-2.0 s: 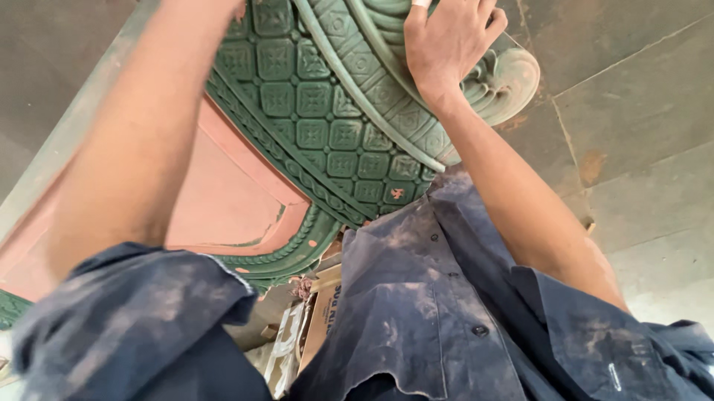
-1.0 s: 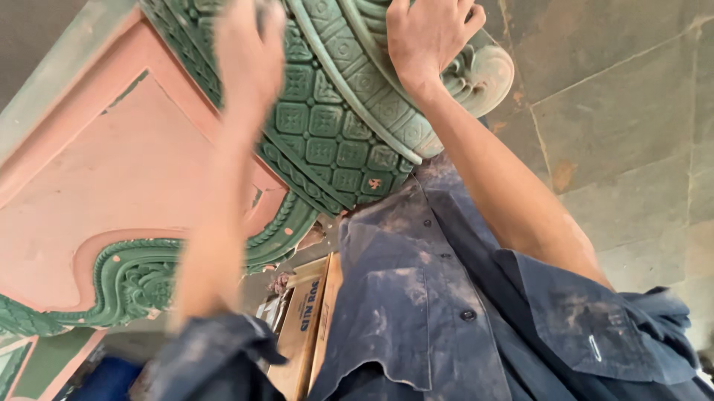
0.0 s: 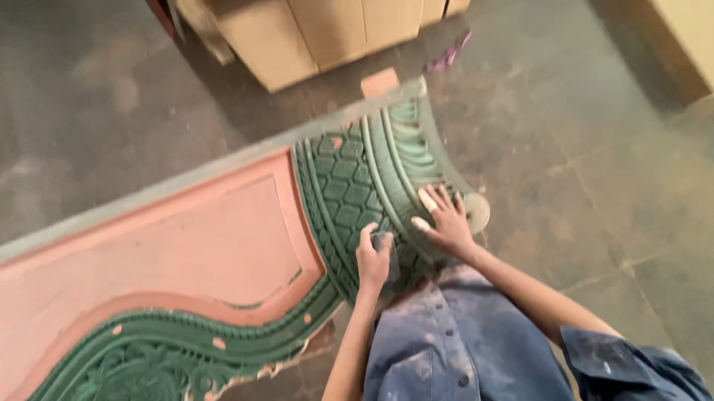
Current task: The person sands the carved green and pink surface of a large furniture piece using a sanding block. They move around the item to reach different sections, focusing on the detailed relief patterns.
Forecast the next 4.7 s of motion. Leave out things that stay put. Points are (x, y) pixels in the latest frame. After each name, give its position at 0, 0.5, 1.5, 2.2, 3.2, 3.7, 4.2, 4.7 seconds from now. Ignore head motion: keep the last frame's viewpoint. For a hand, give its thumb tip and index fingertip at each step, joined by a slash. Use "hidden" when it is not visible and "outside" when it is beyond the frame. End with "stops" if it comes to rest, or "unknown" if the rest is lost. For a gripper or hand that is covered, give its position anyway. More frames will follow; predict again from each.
small grey sanding block: (385, 254) (387, 248) (387, 248) (387, 248) (387, 248) (387, 248) (387, 248) (389, 235)
left hand: (385, 234)/(369, 222) (348, 173)/(350, 131) (396, 232)/(371, 221) (313, 251)/(291, 251) (684, 208)/(601, 138) (480, 177)/(432, 160) (488, 180)/(456, 151) (404, 236)/(374, 229)
right hand: (417, 216)/(429, 184) (451, 132)/(443, 112) (398, 223)/(401, 206) (452, 143)/(451, 122) (528, 147)/(465, 141) (610, 117)/(515, 134) (501, 199)/(461, 151) (501, 200)/(491, 187)

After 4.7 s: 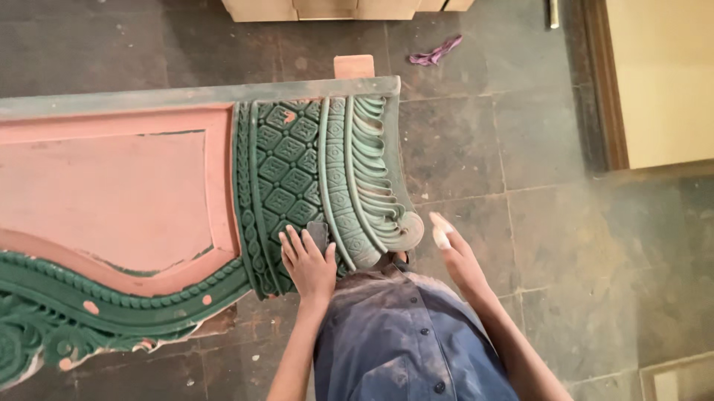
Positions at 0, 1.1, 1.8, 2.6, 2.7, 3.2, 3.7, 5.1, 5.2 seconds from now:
small grey sanding block: (317, 237) hidden (379, 163) (380, 140) hidden hidden hidden (250, 108) (220, 115)
left hand: (333, 241)/(301, 226) (375, 238)/(362, 230) (398, 153)/(386, 137) (395, 142)/(373, 143) (396, 173)/(373, 172) (418, 159)/(398, 153) (389, 118)/(369, 122) (256, 102)/(254, 121) (227, 110)/(226, 125)
right hand: (438, 234)/(433, 216) (541, 167)/(530, 156) (539, 89)/(526, 83) outside outside outside outside (190, 45)/(192, 68) (185, 61)/(189, 82)

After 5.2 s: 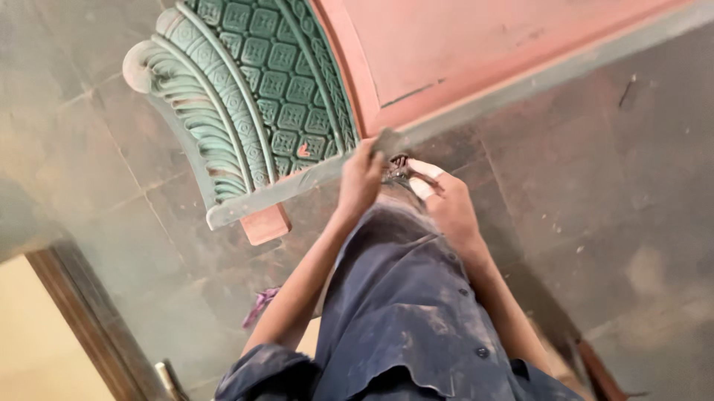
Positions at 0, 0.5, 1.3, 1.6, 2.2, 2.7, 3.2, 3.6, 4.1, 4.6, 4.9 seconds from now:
small grey sanding block: (385, 145) (493, 106) (498, 118) (439, 109) (416, 115) (360, 96) (316, 117) (292, 123) (269, 99) hidden hidden
left hand: (381, 153)/(381, 139) (428, 128)/(415, 111) (363, 147)/(325, 146) (340, 153)/(296, 151) (306, 142)/(268, 128) (295, 158)/(260, 152) (298, 166)/(265, 161) (309, 167)/(275, 150) (309, 182)/(299, 160) (230, 166)/(227, 161) (220, 126)/(217, 114)
right hand: (420, 180)/(414, 162) (494, 99)/(485, 83) (502, 109)/(485, 98) (440, 99)/(423, 89) (416, 107)/(401, 97) (356, 88)/(340, 86) (310, 113)/(296, 117) (284, 116)/(275, 116) (259, 95)/(249, 81) (266, 102)/(258, 81) (286, 109)/(286, 82)

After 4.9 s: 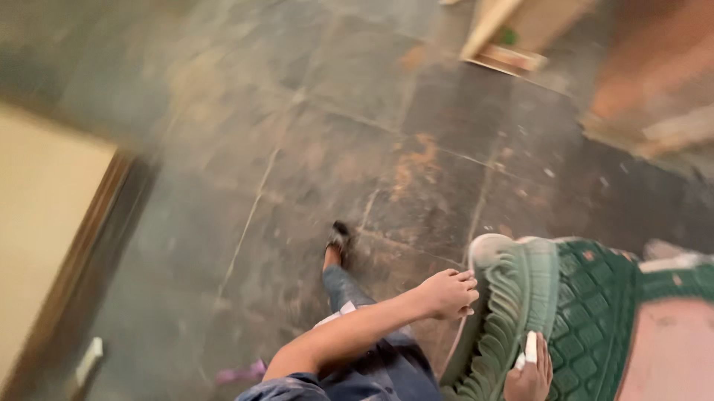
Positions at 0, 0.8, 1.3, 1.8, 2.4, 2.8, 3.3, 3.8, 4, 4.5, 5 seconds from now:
small grey sanding block: hidden hidden hidden (469, 307) (504, 89) (497, 114) (488, 147) (463, 198) (452, 222) hidden hidden
left hand: (468, 314)/(468, 298) (510, 280)/(533, 294) (508, 281)/(536, 317) (498, 293)/(508, 334) (509, 254)/(500, 276) (533, 251)/(516, 281) (545, 255)/(545, 294) (551, 270)/(549, 300) (546, 289)/(543, 303) (518, 304)/(517, 331) (509, 303)/(511, 330)
right hand: (521, 344)/(533, 324) (544, 330)/(566, 354) (508, 321)/(524, 346) (470, 297)/(462, 321) (502, 108)/(485, 112) (490, 128)/(476, 136) (488, 156)/(474, 166) (495, 185)/(480, 193) (463, 214)/(446, 227) (520, 303)/(520, 331) (520, 298)/(517, 326)

